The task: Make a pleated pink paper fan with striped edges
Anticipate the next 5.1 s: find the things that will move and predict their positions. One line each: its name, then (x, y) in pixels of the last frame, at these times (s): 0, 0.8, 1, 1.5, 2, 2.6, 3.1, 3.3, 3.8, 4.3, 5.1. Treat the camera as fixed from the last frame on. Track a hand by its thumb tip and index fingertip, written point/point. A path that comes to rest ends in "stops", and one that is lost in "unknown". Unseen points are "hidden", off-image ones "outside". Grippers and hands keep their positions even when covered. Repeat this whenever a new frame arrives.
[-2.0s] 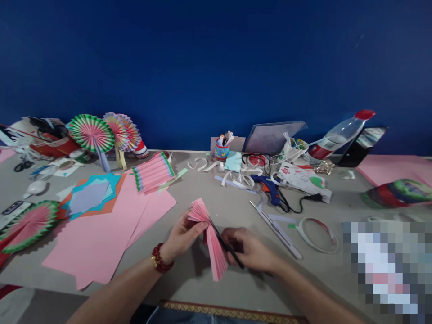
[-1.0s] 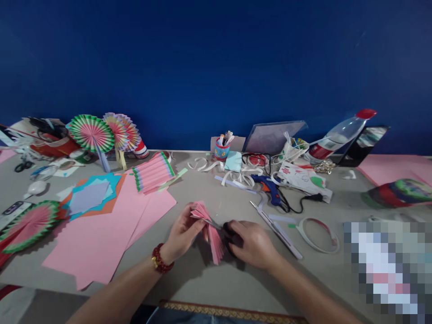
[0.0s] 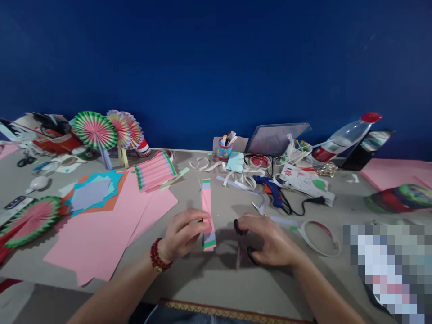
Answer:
black-handled scissors: (240, 246) (237, 262) (237, 262) (232, 244) (234, 238) (233, 237) (230, 238) (229, 238) stops
pleated pink paper with striped edges: (208, 215) (217, 222) (218, 226) (211, 224) (209, 224) (211, 227) (218, 238) (218, 237) (221, 251) stops
left hand: (200, 229)/(210, 229) (212, 236)/(222, 234) (211, 235)/(222, 233) (201, 211)/(199, 209) (197, 207)/(194, 205) (197, 208)/(196, 208) (206, 217)/(204, 218) (207, 217)/(204, 218) (209, 216)/(206, 219) (210, 220)/(205, 224) (210, 220)/(207, 223)
right hand: (246, 247)/(238, 231) (237, 266)/(230, 240) (238, 263)/(231, 236) (230, 256)/(239, 246) (230, 250)/(242, 246) (230, 250)/(243, 245) (226, 248)/(241, 246) (226, 250)/(241, 247) (228, 249)/(237, 248) (227, 250)/(228, 253) (222, 249)/(233, 253)

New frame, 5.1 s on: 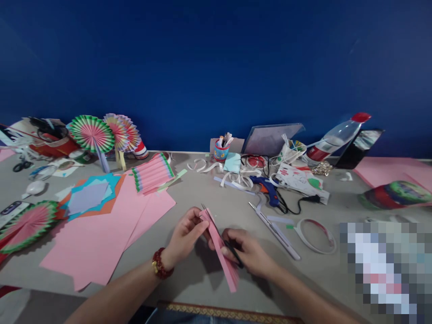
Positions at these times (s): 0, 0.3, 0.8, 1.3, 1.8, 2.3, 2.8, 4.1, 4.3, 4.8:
black-handled scissors: (223, 238) (223, 239) (222, 239) (222, 238) (223, 240) (224, 233) (243, 206) (246, 210) stops
pleated pink paper with striped edges: (220, 249) (219, 249) (219, 249) (219, 249) (221, 255) (220, 250) (215, 244) (216, 220) (217, 222) (210, 216)
left hand: (207, 220)/(204, 224) (208, 220)/(204, 224) (207, 221)/(204, 224) (207, 221)/(204, 224) (211, 224)/(207, 228) (209, 222)/(205, 225) (206, 217)/(203, 218) (194, 205)/(199, 211) (192, 204)/(198, 212) (211, 221)/(214, 208)
right hand: (219, 249)/(231, 252) (219, 249)/(232, 251) (219, 248)/(233, 250) (219, 250)/(232, 250) (219, 252)/(230, 250) (222, 239)/(234, 245) (247, 212)/(250, 209) (225, 228)/(226, 241) (225, 228)/(230, 244) (222, 229)/(224, 230)

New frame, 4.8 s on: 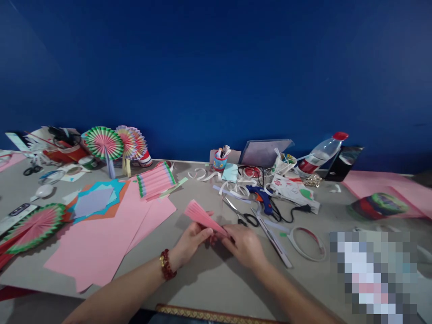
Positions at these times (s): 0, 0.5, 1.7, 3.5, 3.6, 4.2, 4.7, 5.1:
pleated pink paper with striped edges: (209, 222) (206, 223) (222, 230) hidden (249, 219) (247, 218) (247, 214) (255, 218)
pleated pink paper with striped edges: (156, 181) (156, 181) (157, 180) (224, 220) (225, 223) (224, 218) (228, 223) (232, 228)
left hand: (210, 226)/(213, 215) (211, 237)/(214, 217) (161, 195)/(154, 167) (216, 220)/(221, 221) (220, 225)/(226, 227) (220, 227)/(223, 236) (222, 239)/(227, 240) (227, 244)/(232, 248)

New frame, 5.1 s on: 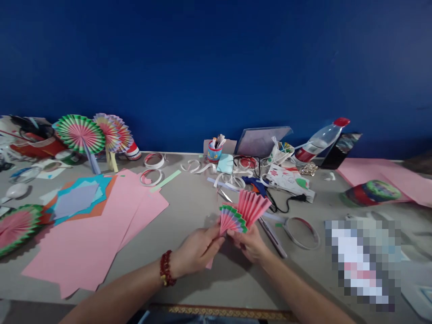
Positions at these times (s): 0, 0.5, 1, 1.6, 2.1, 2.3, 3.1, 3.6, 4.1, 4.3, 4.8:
pleated pink paper with striped edges: (250, 212) (256, 218) (252, 216) (250, 218) (236, 213) (238, 215) (259, 212) (249, 212) (279, 199) (282, 200) (260, 203)
pleated pink paper with striped edges: (226, 226) (224, 225) (220, 221) (218, 230) (213, 223) (217, 227) (218, 238) (216, 244) (230, 217) (230, 215) (218, 235)
left hand: (221, 240)/(227, 242) (216, 232)/(221, 237) (205, 219)/(216, 210) (207, 221)/(216, 216) (216, 225)/(215, 233) (220, 233)/(218, 240) (225, 238)/(224, 247) (224, 235)/(226, 246) (218, 229)/(221, 231) (217, 226)/(220, 233) (224, 239)/(228, 231)
right hand: (227, 230)/(224, 207) (231, 234)/(227, 206) (230, 232)/(225, 208) (229, 225)/(225, 222) (223, 228)/(221, 218) (220, 236)/(221, 222) (232, 219)/(232, 205) (227, 222)/(226, 213) (250, 202)/(254, 199) (252, 202)/(256, 199) (234, 214)/(238, 210)

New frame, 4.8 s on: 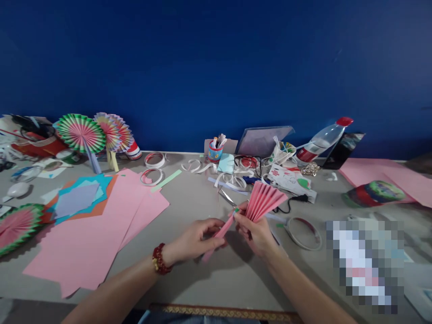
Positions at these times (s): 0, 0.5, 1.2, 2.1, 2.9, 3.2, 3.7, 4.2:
pleated pink paper with striped edges: (261, 203) (237, 212) (219, 214) (220, 244) (219, 233) (218, 234) (219, 225) (219, 224)
pleated pink paper with striped edges: (219, 236) (214, 216) (207, 213) hidden (215, 230) (215, 231) (216, 224) (217, 223)
left hand: (225, 239)/(229, 231) (214, 221)/(216, 227) (213, 219)/(217, 216) unknown
right hand: (235, 214)/(239, 210) (235, 212)/(227, 209) (222, 228)/(212, 217) (218, 233)/(224, 228) (222, 227)/(223, 216) (221, 227)/(223, 217) (226, 226)/(230, 218) (231, 220)/(234, 218)

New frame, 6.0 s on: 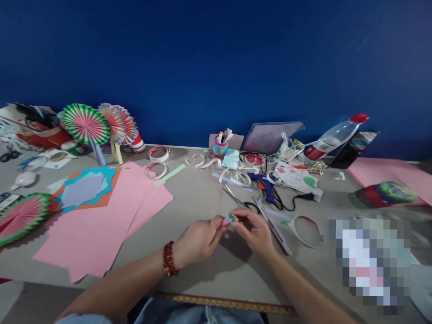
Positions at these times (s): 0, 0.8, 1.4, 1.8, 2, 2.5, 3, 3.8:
pleated pink paper with striped edges: (227, 221) (225, 218) (227, 223) (227, 221) (228, 219) (227, 219) (230, 216) (232, 213)
pleated pink paper with striped edges: (227, 221) (225, 218) (227, 223) (227, 221) (228, 219) (227, 219) (230, 216) (232, 213)
right hand: (232, 221)/(229, 213) (233, 219)/(225, 201) (229, 223)/(233, 223) (232, 219)/(234, 218) (228, 223)/(226, 217) (231, 216)/(232, 218) (236, 211)/(235, 212) (243, 204)/(242, 204)

